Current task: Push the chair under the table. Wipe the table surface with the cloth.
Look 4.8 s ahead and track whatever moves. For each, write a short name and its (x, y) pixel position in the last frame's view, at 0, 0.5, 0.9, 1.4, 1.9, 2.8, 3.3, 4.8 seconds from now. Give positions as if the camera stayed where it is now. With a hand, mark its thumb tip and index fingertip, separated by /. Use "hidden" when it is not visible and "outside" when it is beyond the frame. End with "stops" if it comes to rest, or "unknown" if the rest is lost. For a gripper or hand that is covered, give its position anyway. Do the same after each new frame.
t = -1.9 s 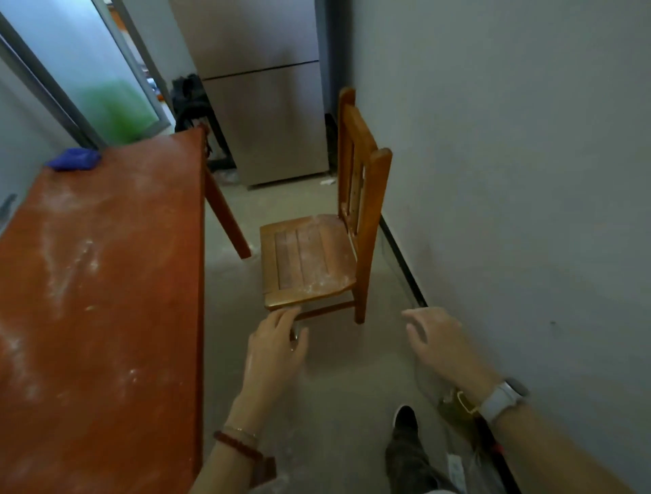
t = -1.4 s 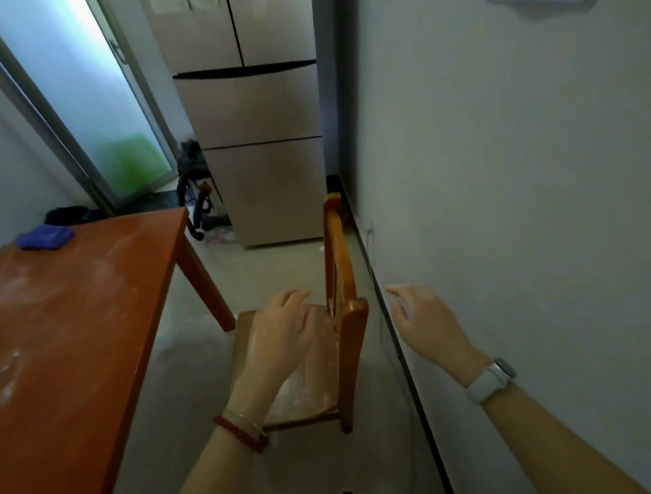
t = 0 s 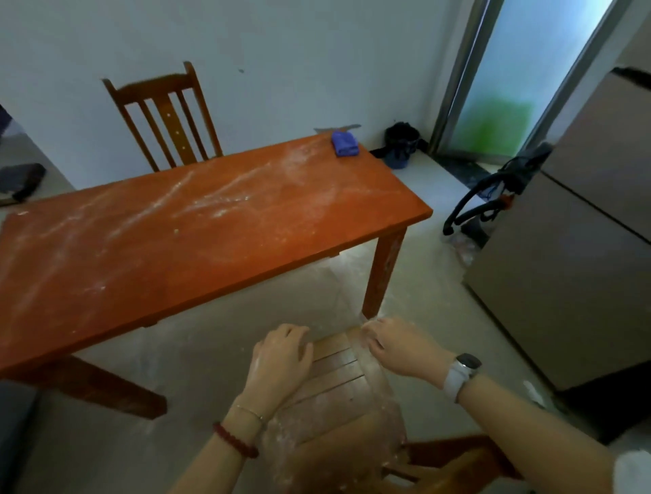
purple cloth: (345, 144) (345, 144) (345, 144) (345, 144) (345, 144) (326, 123) (316, 130) (283, 148)
left hand: (312, 339)/(310, 321) (460, 283)/(448, 271) (466, 266)/(455, 261) (468, 204)/(459, 204) (393, 162)/(383, 162) (347, 158)/(335, 167) (344, 162)/(335, 167) (338, 172)/(326, 180)
right hand: (365, 331)/(363, 328) (497, 269)/(478, 274) (514, 257)/(492, 265) (512, 207)/(502, 208) (427, 150)/(417, 150) (332, 123)/(321, 120) (319, 129)/(308, 129) (286, 147)/(274, 144)

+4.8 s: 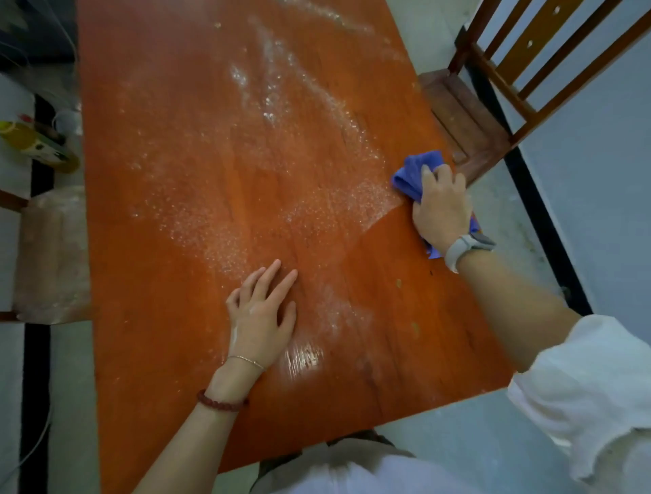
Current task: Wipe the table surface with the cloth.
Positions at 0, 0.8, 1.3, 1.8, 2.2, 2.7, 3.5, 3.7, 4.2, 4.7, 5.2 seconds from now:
purple cloth: (421, 187) (415, 211) (400, 159) (409, 131) (213, 231) (200, 184) (281, 246) (168, 280) (300, 285) (113, 402) (437, 377)
left hand: (291, 300)/(293, 274) (259, 283)/(244, 259) (257, 283)/(244, 259) (197, 271)/(173, 251) (172, 276)/(171, 254) (112, 304)/(117, 271) (102, 332)/(91, 293) (89, 331)/(93, 293) (98, 327)/(91, 294) (96, 326)/(89, 293) (107, 340)/(99, 309)
right hand: (425, 196)/(431, 165) (421, 211)/(433, 179) (395, 168)/(412, 135) (405, 136)/(431, 109) (228, 240)/(210, 206) (204, 195)/(206, 159) (284, 246)/(307, 218) (172, 298)/(181, 257) (303, 290)/(322, 253) (134, 414)/(124, 370) (434, 380)/(475, 359)

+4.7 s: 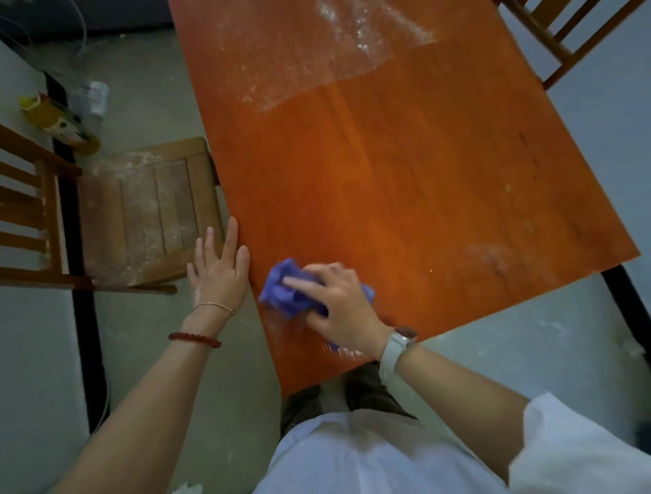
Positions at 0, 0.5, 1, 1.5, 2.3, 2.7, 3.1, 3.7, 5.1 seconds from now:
purple cloth: (297, 293) (572, 250) (449, 271) (622, 250) (515, 264) (390, 284) (241, 344) (212, 397) (235, 279)
left hand: (243, 246)/(229, 217) (258, 255)/(242, 230) (261, 255)/(243, 232) (295, 269)/(272, 245) (287, 268)/(275, 245) (250, 285)/(260, 259) (229, 276)/(251, 257) (228, 281)/(249, 254) (135, 237)/(167, 213)
right hand: (308, 308)/(288, 274) (569, 254)/(602, 234) (451, 286)/(452, 249) (617, 257)/(644, 238) (508, 276)/(513, 253) (379, 300)/(389, 269) (239, 363)/(230, 330) (217, 414)/(207, 377) (224, 288)/(252, 272)

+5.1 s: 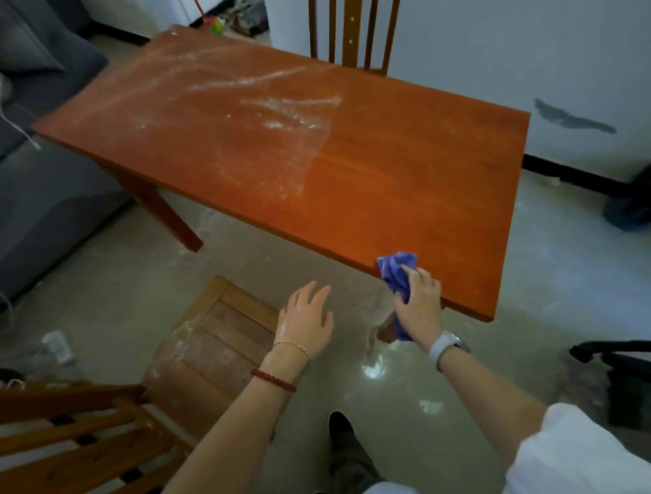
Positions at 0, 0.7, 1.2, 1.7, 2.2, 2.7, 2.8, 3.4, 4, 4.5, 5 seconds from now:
purple cloth: (399, 282) (263, 286) (189, 349) (128, 298) (83, 240) (99, 215) (112, 213) (301, 196) (301, 161) (282, 132) (210, 127)
left hand: (329, 308)/(326, 281) (183, 279)/(196, 260) (97, 321)/(121, 296) (52, 240)/(85, 223) (14, 206)/(39, 193) (77, 162)/(98, 155) (90, 160)/(111, 149) (176, 153)/(193, 152) (193, 134)/(205, 127) (192, 127)/(202, 121) (185, 125)/(199, 120)
right hand: (400, 292)/(403, 269) (261, 285)/(267, 258) (181, 352)/(202, 315) (115, 298)/(150, 267) (74, 240)/(104, 220) (93, 210)/(124, 204) (108, 207)/(137, 202) (294, 194)/(313, 196) (296, 159)/(316, 155) (278, 135)/(293, 124) (211, 131)/(214, 120)

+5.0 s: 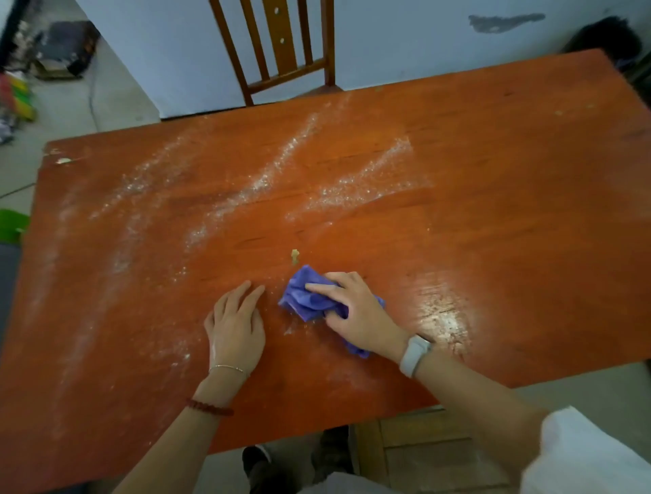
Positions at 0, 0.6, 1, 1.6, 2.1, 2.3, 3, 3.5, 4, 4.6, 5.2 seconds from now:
purple cloth: (316, 299) (248, 410) (403, 346) (252, 384) (281, 344) (148, 360) (93, 336) (17, 430) outside outside outside
left hand: (254, 310)/(261, 286) (204, 367)/(202, 338) (198, 365)/(201, 337) (64, 429)/(58, 396) (25, 432)/(13, 405) (29, 412)/(13, 387) (31, 364)/(34, 340) outside/(20, 352) outside/(31, 348) outside/(13, 346) outside
right hand: (328, 307)/(307, 282) (264, 417)/(238, 397) (393, 359)/(412, 330) (238, 406)/(259, 369) (275, 350)/(298, 324) (144, 369)/(152, 334) (88, 337)/(104, 301) (28, 433)/(18, 398) outside outside outside

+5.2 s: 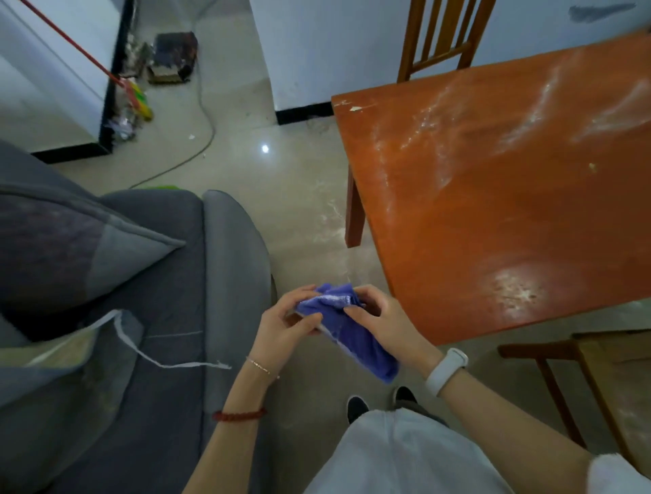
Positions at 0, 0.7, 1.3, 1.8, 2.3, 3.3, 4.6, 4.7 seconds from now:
purple cloth: (346, 326) (299, 232) (313, 180) (421, 191) (409, 203) (447, 166) (381, 109) (369, 105)
left hand: (323, 318)/(323, 292) (283, 229)/(268, 247) (286, 137)/(310, 157) (353, 124)/(357, 118) (364, 115)/(372, 102) (371, 103)/(381, 95) (379, 68)/(392, 89) (379, 72)/(393, 89)
right hand: (344, 306)/(341, 292) (317, 207)/(314, 203) (318, 169)/(319, 152) (439, 182)/(450, 178) (392, 199)/(423, 202) (452, 160)/(477, 166) (380, 106)/(401, 110) (359, 106)/(382, 100)

